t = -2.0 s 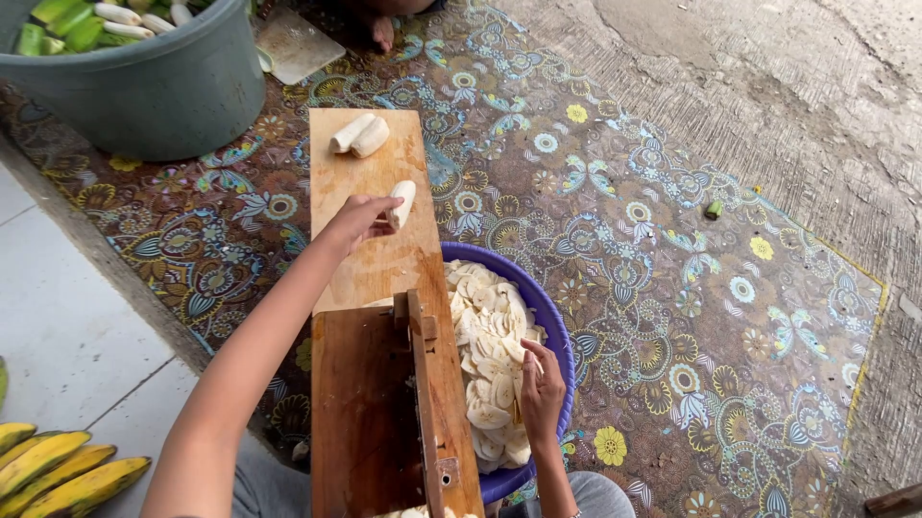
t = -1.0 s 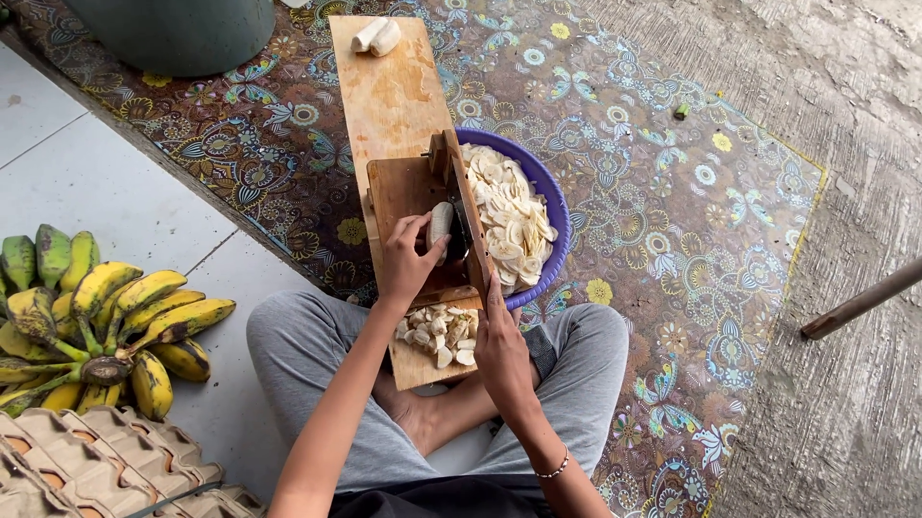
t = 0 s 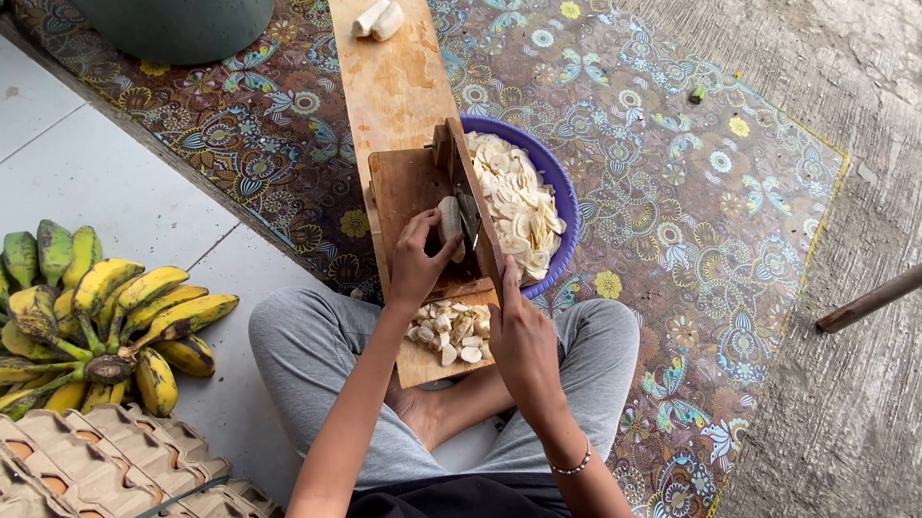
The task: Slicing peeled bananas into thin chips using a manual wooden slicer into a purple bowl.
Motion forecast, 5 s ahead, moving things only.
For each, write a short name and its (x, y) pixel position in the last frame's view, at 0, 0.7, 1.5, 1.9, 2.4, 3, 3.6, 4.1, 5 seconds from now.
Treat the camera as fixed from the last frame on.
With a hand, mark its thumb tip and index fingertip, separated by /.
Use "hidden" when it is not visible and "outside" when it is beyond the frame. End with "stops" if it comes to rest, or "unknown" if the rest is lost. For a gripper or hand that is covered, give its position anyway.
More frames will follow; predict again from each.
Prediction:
left hand: (461, 233)/(441, 216) (458, 237)/(442, 204) (455, 236)/(443, 203) (455, 236)/(445, 203) (454, 236)/(444, 202) (457, 238)/(445, 207) (460, 254)/(444, 207) stops
right hand: (494, 311)/(514, 260) (504, 296)/(521, 242) (497, 317)/(510, 263) (495, 314)/(508, 259) (487, 322)/(499, 279) (497, 304)/(508, 250) (493, 309)/(510, 250) (486, 319)/(500, 273) (482, 316)/(495, 270)

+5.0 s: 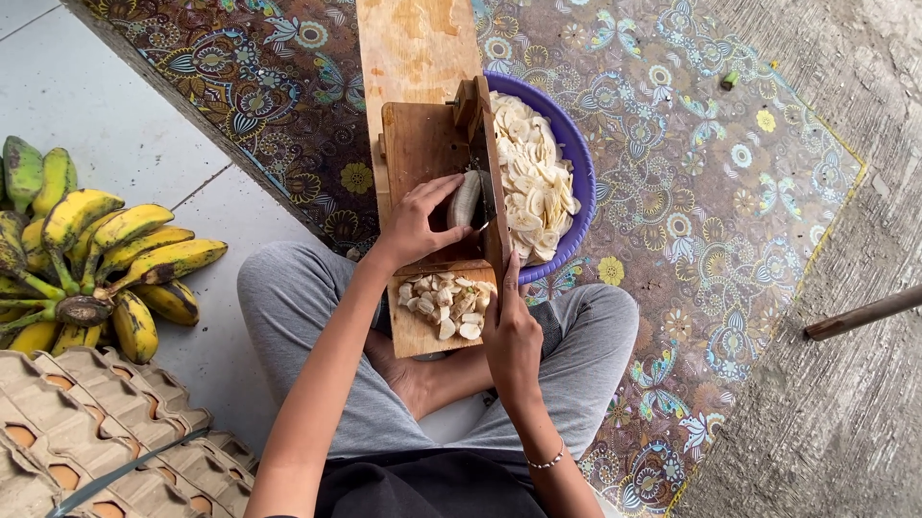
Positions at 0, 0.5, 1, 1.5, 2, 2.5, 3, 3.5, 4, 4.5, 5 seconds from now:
right hand: (491, 297)/(512, 251) (516, 272)/(538, 210) (495, 301)/(516, 251) (507, 296)/(527, 244) (513, 295)/(535, 226) (503, 303)/(521, 247) (517, 287)/(535, 208) (502, 308)/(519, 248) (533, 294)/(539, 213) (500, 310)/(516, 249) (523, 294)/(533, 217)

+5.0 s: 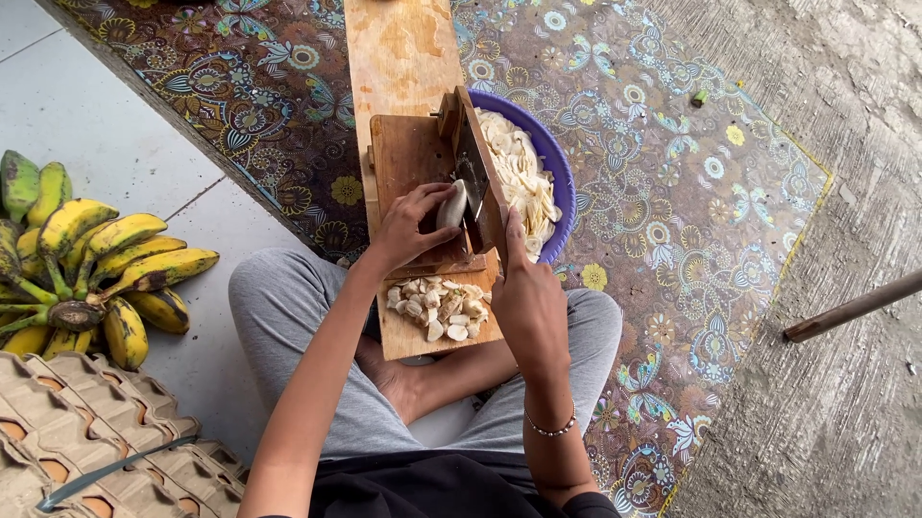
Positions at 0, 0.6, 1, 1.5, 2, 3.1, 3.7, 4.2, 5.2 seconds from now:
peeled banana piece: (452, 207) (453, 207) (454, 208) (453, 208) (451, 207) (447, 202) (472, 286) (492, 342) (483, 324)
left hand: (459, 232)/(457, 190) (461, 236)/(456, 185) (458, 237)/(456, 190) (458, 239)/(456, 191) (457, 239)/(450, 187) (453, 225)/(433, 188) (477, 315)/(443, 277) (493, 369)/(451, 328) (479, 342)/(458, 334)
right hand: (505, 286)/(513, 213) (482, 306)/(496, 246) (505, 277)/(516, 218) (500, 292)/(510, 232) (583, 242)/(758, 167) (484, 288)/(509, 246) (487, 301)/(497, 269) (494, 295)/(522, 251) (518, 323)/(532, 317)

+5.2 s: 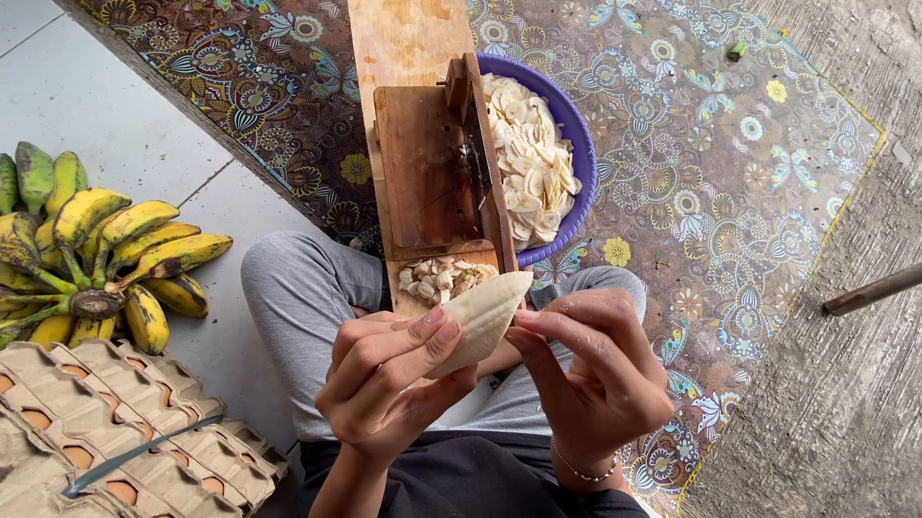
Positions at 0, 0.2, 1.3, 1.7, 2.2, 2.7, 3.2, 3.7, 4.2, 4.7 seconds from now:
peeled banana piece: (478, 322) (482, 326) (492, 338) (500, 344) (499, 345) (498, 339) (488, 311) (479, 292) (469, 273) (408, 230)
left hand: (475, 341)/(450, 336) (477, 347)/(454, 339) (492, 374)/(470, 354) (494, 376)/(475, 358) (495, 370)/(474, 358) (497, 361)/(470, 342) (494, 333)/(465, 311) (480, 311)/(457, 288) (473, 292)/(455, 270) (416, 247)/(395, 219)
right hand: (516, 323)/(531, 316) (519, 315)/(534, 318) (535, 332)/(546, 322) (545, 333)/(550, 332) (550, 331)/(551, 331) (535, 330)/(548, 319) (526, 300)/(536, 288) (515, 287)/(530, 262) (511, 270)/(512, 262) (473, 360)/(461, 376)

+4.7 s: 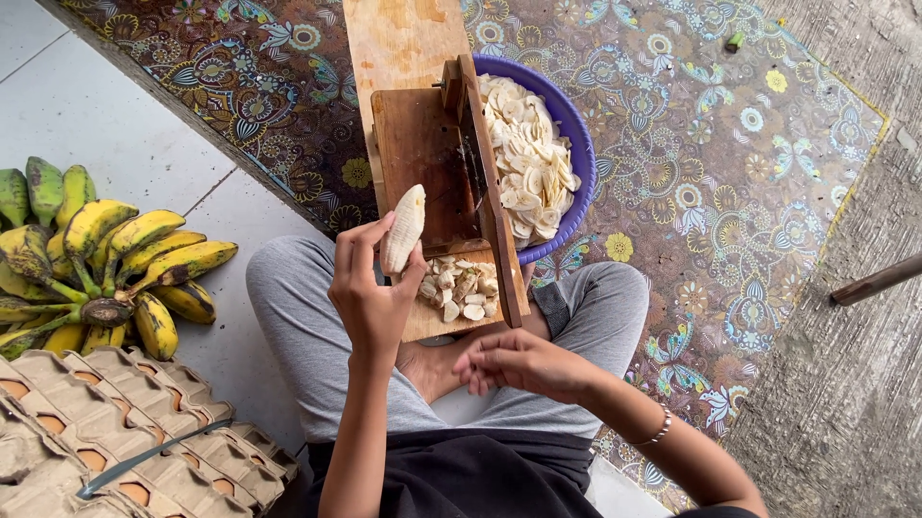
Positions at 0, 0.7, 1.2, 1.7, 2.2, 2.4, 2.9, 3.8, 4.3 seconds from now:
peeled banana piece: (403, 229) (438, 185) (456, 180) stops
wooden slicer blade lever: (486, 165) (486, 165) (488, 154) (489, 135) (484, 128) (485, 128) (483, 129) (471, 146) (467, 133)
left hand: (412, 246)/(389, 218) (447, 202)/(433, 177) (455, 188)/(452, 170) (466, 190)/(456, 171) (472, 205)/(459, 167) (457, 213)/(457, 170) stops
right hand: (472, 356)/(460, 372) (543, 244)/(527, 224) (491, 267)/(508, 227) (511, 230)/(522, 192) (505, 241)/(520, 192) (503, 241)/(524, 185) (505, 242)/(529, 186) (488, 274)/(503, 226) (497, 263)/(513, 193)

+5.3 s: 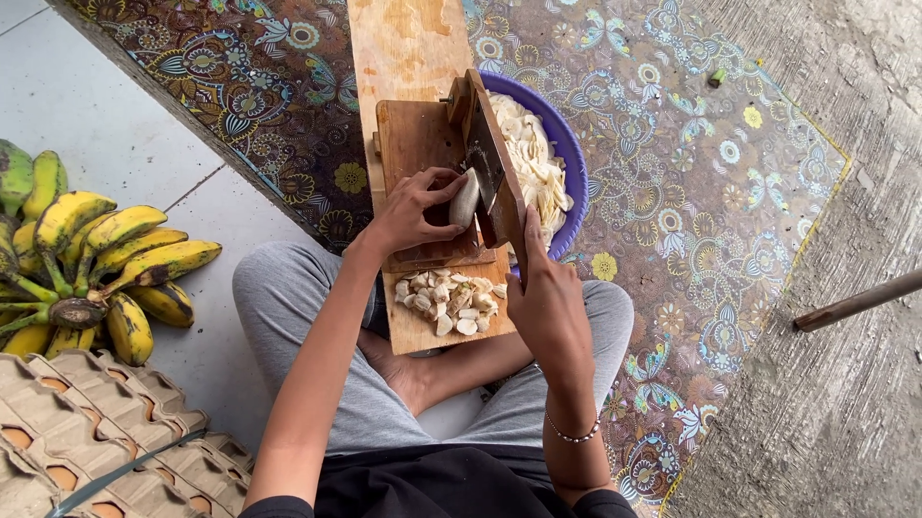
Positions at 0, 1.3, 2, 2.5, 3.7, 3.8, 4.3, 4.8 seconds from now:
right hand: (508, 280)/(528, 218) (503, 297)/(516, 235) (520, 284)/(531, 208) (510, 299)/(519, 233) (517, 296)/(528, 224) (511, 299)/(521, 229) (511, 296)/(523, 230) (498, 300)/(525, 225)

